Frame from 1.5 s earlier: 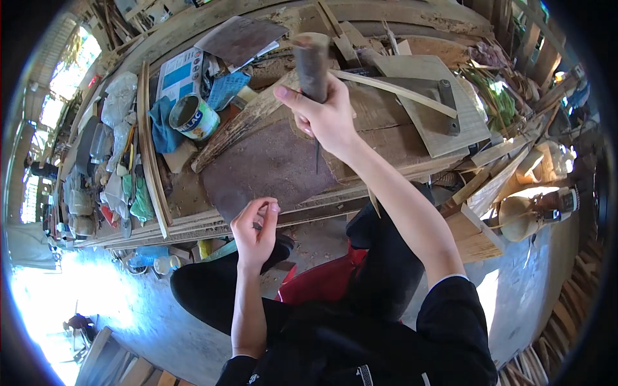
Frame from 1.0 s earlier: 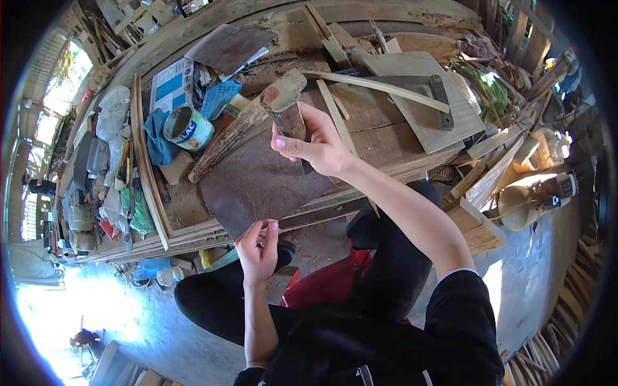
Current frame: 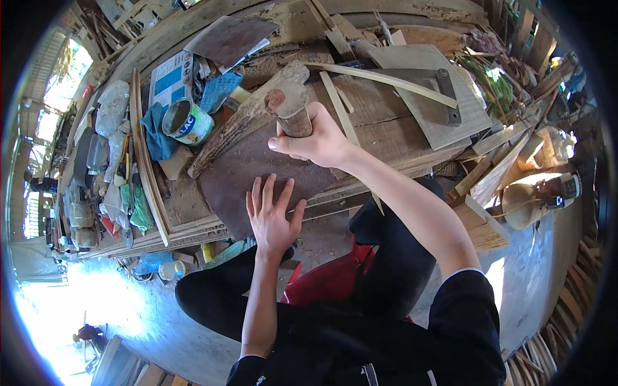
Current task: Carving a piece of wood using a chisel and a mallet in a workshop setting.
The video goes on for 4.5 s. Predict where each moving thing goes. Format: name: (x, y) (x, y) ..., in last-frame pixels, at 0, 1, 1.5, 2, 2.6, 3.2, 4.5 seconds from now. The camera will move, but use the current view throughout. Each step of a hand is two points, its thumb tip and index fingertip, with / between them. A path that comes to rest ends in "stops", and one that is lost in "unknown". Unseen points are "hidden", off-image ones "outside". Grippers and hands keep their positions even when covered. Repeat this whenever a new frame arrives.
wooden-handled chisel: (295, 121) (286, 125) (285, 116) (275, 117) (279, 114) (292, 119) (343, 95)
rough wooden club mallet: (241, 120) (241, 120) (226, 49) (152, 162) hidden (214, 171) (255, 132)
dark brown sandpaper sheet: (263, 179) (262, 192) stops
left hand: (302, 202)/(292, 181) (238, 139)/(214, 127) (206, 112)/(183, 105) (131, 211)/(130, 189) (30, 202)/(71, 201) (218, 222)/(193, 202) (269, 139)/(268, 145)
right hand: (267, 149)/(282, 148) (264, 144)/(279, 145) (264, 140)/(275, 139) (256, 139)/(265, 137) (259, 134)/(267, 133) (267, 138)/(276, 137) (322, 98)/(337, 101)

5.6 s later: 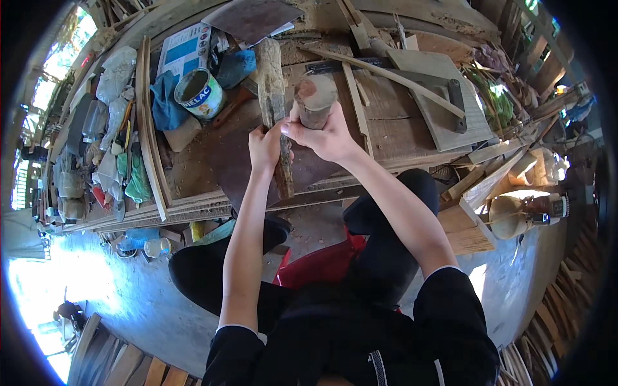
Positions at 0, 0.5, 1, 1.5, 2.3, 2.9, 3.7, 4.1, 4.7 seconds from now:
wooden-handled chisel: (315, 111) (306, 111) (297, 110) (288, 109) (288, 99) (291, 88) (367, 81) (345, 116) (339, 122)
rough wooden club mallet: (274, 111) (273, 112) (272, 112) (188, 130) (172, 88) (257, 117) (258, 128) stops
dark brown sandpaper sheet: (295, 164) (295, 164) (295, 164) (295, 164) (295, 164) (295, 164) (295, 164) (282, 157) (283, 162)
left hand: (284, 121)/(284, 130) (281, 121)/(284, 130) (277, 123)/(278, 129) (208, 209)/(190, 182) (202, 169)/(187, 162) (273, 155)/(234, 131) (281, 150)/(252, 124) (332, 177)/(328, 158) (329, 168)/(327, 157)
right hand: (283, 129)/(290, 127) (279, 131)/(293, 132) (275, 133)/(286, 134) (268, 134)/(275, 130) (269, 123)/(279, 121) (265, 89)/(276, 90) (343, 66)/(352, 79) (321, 127)/(330, 114) (312, 143)/(329, 124)

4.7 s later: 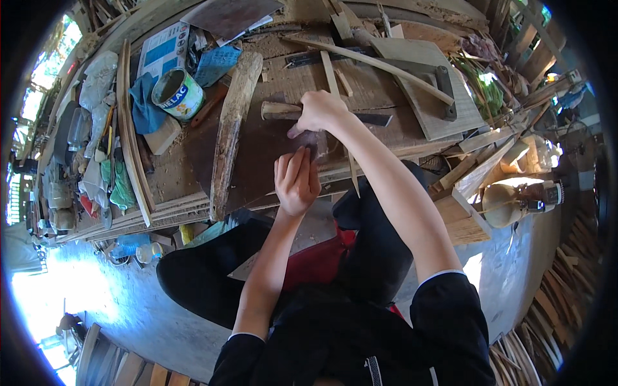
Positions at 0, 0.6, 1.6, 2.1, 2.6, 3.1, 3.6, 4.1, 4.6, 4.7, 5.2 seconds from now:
wooden-handled chisel: (322, 115) (312, 116) (280, 101) (266, 97) (268, 102) (264, 97) (270, 93) (278, 104) (287, 107) (296, 95) (327, 78)
rough wooden club mallet: (230, 130) (230, 130) (231, 124) (229, 125) (223, 113) (184, 120) (182, 113) (233, 107) (233, 112) (232, 108) (225, 96)
left hand: (313, 162)/(310, 151) (299, 186)/(298, 176) (233, 175)/(212, 171) (228, 167)/(212, 169) (145, 239)/(145, 217) (147, 242)/(152, 239) (174, 203)/(173, 208) (239, 133)/(236, 149) (242, 128)/(239, 147) (240, 128)/(240, 145) (242, 116)/(240, 133)
right hand: (294, 138)/(311, 117) (285, 127)/(299, 116) (252, 128)/(260, 128) (243, 121)/(251, 120) (241, 122)/(250, 121) (241, 117)/(249, 116) (241, 99)/(252, 98) (256, 85)/(260, 89) (267, 77)/(281, 83) (279, 63)/(293, 73) (314, 46)/(325, 69)

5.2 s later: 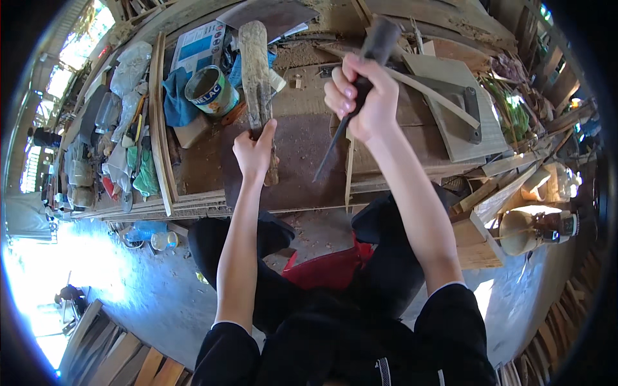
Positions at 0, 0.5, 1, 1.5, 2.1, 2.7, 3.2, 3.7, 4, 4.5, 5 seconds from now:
wooden-handled chisel: (359, 94) (361, 104) (354, 94) (345, 97) (328, 115) (321, 119) (325, 120) (315, 118) (294, 119) (286, 127) (289, 122)
rough wooden club mallet: (258, 99) (267, 86) (270, 100) (282, 108) (289, 102) (290, 99) (292, 96) (288, 102) (289, 88) stops
left hand: (273, 121)/(270, 137) (283, 112)/(277, 131) (276, 135)/(252, 138) (308, 153)/(259, 127) (294, 132)/(267, 121) (293, 134)/(267, 123) (293, 134)/(268, 125) (293, 131)/(269, 118) (287, 132)/(271, 122) (278, 129)/(266, 115) (282, 126)/(268, 102)
right hand: (349, 61)/(357, 84) (366, 73)/(368, 94) (329, 82)/(343, 96) (318, 94)/(336, 104) (301, 140)/(315, 134) (301, 152)/(315, 145) (307, 156)/(318, 147) (298, 150)/(309, 142) (287, 153)/(291, 150) (280, 154)/(277, 150) (283, 151)/(286, 149)

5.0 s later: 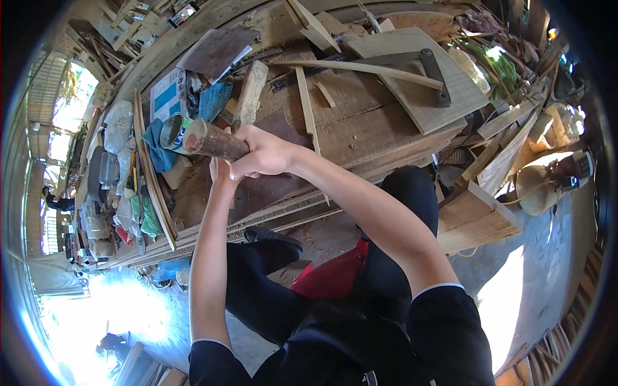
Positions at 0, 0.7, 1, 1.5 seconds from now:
wooden-handled chisel: (232, 148) (234, 142) (239, 137) (231, 144)
rough wooden club mallet: (245, 114) (104, 177) (40, 224) (27, 244)
left hand: (250, 149)/(233, 131) (125, 241)/(111, 212) (79, 263)/(91, 244) (54, 261)/(60, 226)
right hand: (233, 175)/(236, 172) (239, 173)/(241, 164) (241, 168)/(245, 158) (238, 172)/(242, 163)

